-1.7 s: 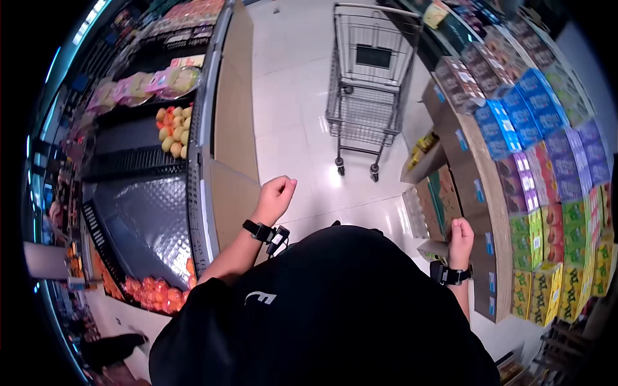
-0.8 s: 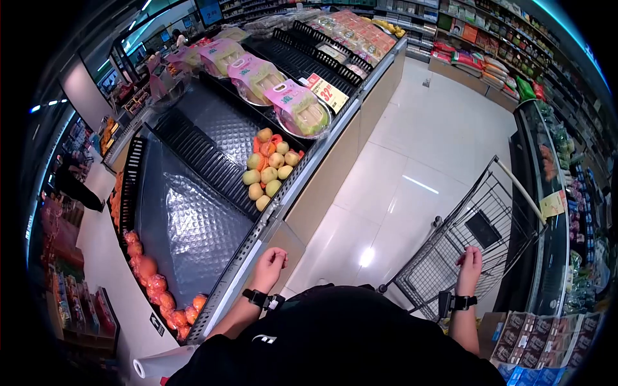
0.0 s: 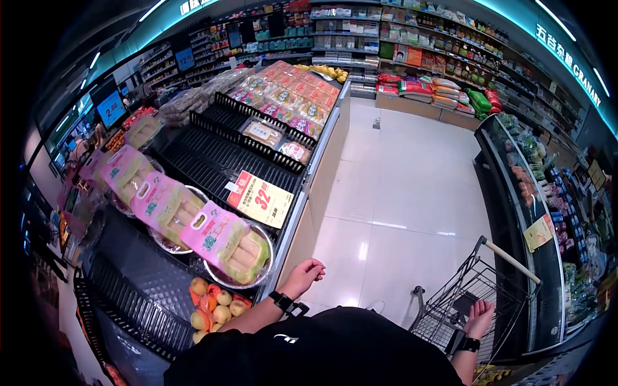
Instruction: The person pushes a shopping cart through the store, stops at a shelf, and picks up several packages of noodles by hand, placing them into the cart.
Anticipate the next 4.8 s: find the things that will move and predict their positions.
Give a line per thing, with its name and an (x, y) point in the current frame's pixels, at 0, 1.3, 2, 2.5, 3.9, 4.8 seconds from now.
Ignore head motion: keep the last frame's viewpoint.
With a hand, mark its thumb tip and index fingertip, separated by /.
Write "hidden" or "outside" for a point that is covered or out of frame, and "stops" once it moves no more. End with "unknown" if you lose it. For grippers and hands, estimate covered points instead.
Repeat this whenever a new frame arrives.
wire shopping cart: (471, 309) (500, 286) (505, 292) (502, 282) (461, 176) (430, 117)
left hand: (319, 265)/(323, 266) (470, 159)/(470, 161) (530, 231)/(536, 237) (522, 262)/(521, 266) (494, 181)/(494, 187) (455, 136)/(453, 139)
right hand: (495, 302)/(486, 298) (505, 250)/(496, 255) (500, 251)/(495, 255) (485, 239)/(483, 240) (460, 153)/(458, 154) (454, 120)/(453, 121)

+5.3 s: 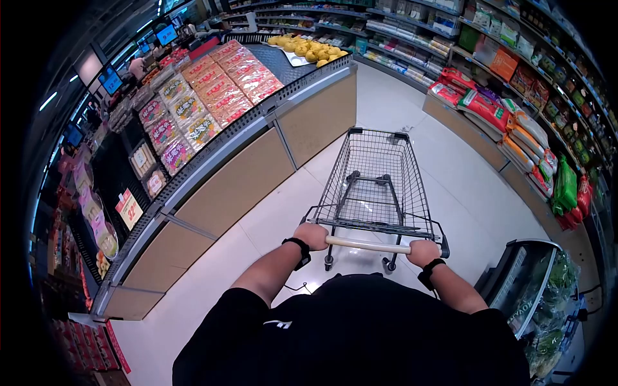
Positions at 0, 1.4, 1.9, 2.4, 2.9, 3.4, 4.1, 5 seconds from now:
wire shopping cart: (375, 188) (397, 125) (396, 102) (388, 85) (386, 71) (387, 65) (396, 58) (407, 57)
left hand: (324, 241)/(321, 239) (374, 128)/(371, 129) (393, 102)/(389, 104) (391, 79)/(388, 82) (394, 62)/(391, 64) (396, 53)/(393, 55) (412, 45)/(409, 47) (433, 46)/(429, 46)
right hand: (410, 250)/(414, 250) (436, 139)/(438, 140) (440, 105)/(441, 106) (431, 79)/(432, 81) (426, 60)/(427, 61) (422, 50)/(422, 51) (430, 42)/(430, 43) (443, 41)/(443, 42)

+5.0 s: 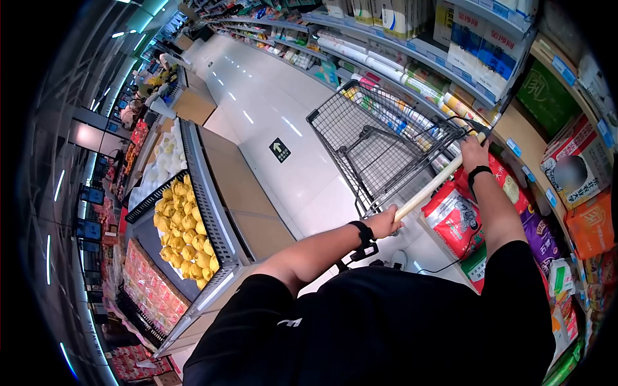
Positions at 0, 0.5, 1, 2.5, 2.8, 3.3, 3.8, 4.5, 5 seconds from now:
white noodle roll with orange lettering: hidden hidden hidden (330, 42) (330, 42) (330, 42) (328, 43) (324, 44) (307, 46)
left hand: (404, 221)/(395, 213) (325, 203)/(331, 201) (220, 203)/(225, 200) (248, 72)/(253, 73) (268, 61)/(273, 63) (306, 41)/(309, 41) (324, 40)/(326, 40) (320, 38)/(322, 39) (301, 49)/(307, 44)
right hand: (467, 146)/(465, 145) (473, 142)/(470, 133) (425, 143)/(428, 138) (315, 81)/(320, 83) (325, 66)/(328, 69) (314, 54)/(317, 57) (323, 45)/(327, 48) (341, 44)/(346, 45) (315, 47)/(324, 52)

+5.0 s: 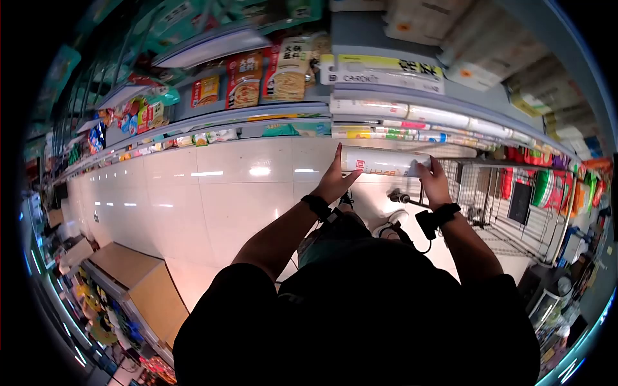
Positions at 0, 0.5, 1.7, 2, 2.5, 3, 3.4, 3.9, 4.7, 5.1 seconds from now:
white noodle roll with orange lettering: (384, 162) (485, 213) (440, 207) (438, 212) (446, 213) stops
white noodle roll with orange lettering: (370, 108) (370, 108) (370, 108) (370, 108) (370, 108) (370, 108) (364, 101) (343, 100) (421, 179) (495, 208)
left hand: (360, 170)/(338, 140) (480, 200)/(478, 180) (451, 190)/(445, 184) (447, 192)/(442, 188) (482, 205)/(476, 200) (369, 121)/(351, 114) (336, 89)/(331, 90) (304, 98)/(298, 95) (395, 177)/(389, 164) (501, 199)/(499, 187)
right hand: (419, 161)/(423, 154) (499, 230)/(493, 226) (436, 212)/(433, 215) (440, 213)/(435, 216) (474, 206)/(469, 204) (449, 154)/(443, 148) (396, 124)/(394, 120) (374, 105)/(385, 98) (455, 197)/(465, 181) (506, 233)/(503, 229)

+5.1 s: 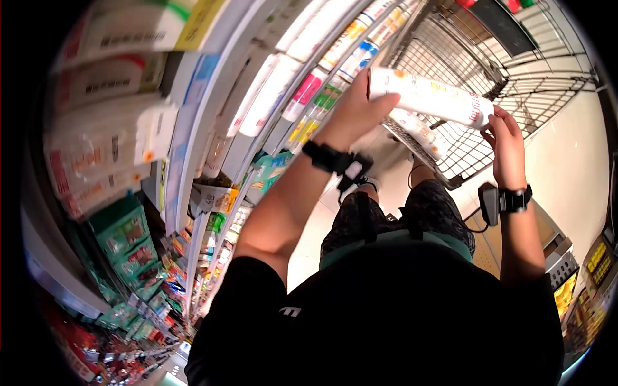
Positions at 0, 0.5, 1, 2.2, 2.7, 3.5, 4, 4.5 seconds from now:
white noodle roll with orange lettering: (431, 97) (434, 106) (428, 120) hidden hidden (438, 119) stops
white noodle roll with blue markings: hidden hidden hidden (244, 99) (237, 116) (229, 149) (321, 136) (491, 79)
left hand: (397, 94)/(388, 75) (428, 76)/(412, 81) (424, 95)/(409, 96) (212, 123)/(203, 121) (206, 121)/(202, 117) (224, 171)/(215, 170) (305, 150)/(269, 135) (440, 62)/(428, 42)
right hand: (493, 114)/(488, 106) (461, 109)/(454, 118) (447, 121)/(447, 133) (263, 68)/(259, 48) (231, 67)/(232, 64) (246, 118)/(258, 106) (428, 108)/(422, 88) (517, 108)/(515, 98)

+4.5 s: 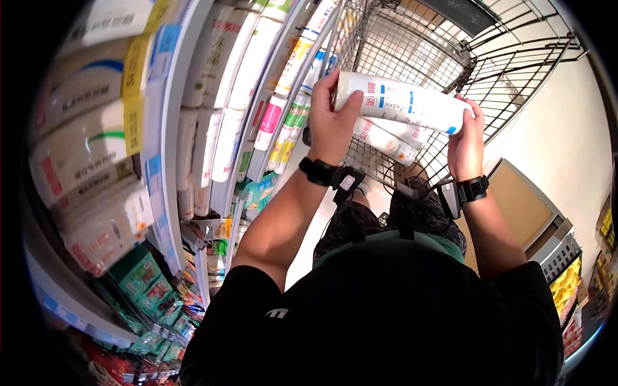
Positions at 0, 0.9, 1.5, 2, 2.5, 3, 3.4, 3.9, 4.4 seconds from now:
white noodle roll with blue markings: hidden hidden hidden hidden hidden (199, 151) (204, 160) (201, 166) (214, 169)
left hand: (353, 91)/(339, 69) (385, 74)/(370, 68) (386, 96)/(373, 85) (386, 99)/(375, 84) (386, 98)/(382, 92) (199, 182)/(190, 182) (177, 176)/(173, 171) (184, 194)/(179, 188) (190, 201)/(195, 193)
right hand: (468, 109)/(465, 96) (433, 101)/(440, 108) (428, 110)/(440, 115) (424, 119)/(431, 122) (425, 116)/(425, 115) (245, 126)/(234, 115) (182, 137)/(179, 130) (193, 147)/(202, 131) (209, 159)/(217, 139)

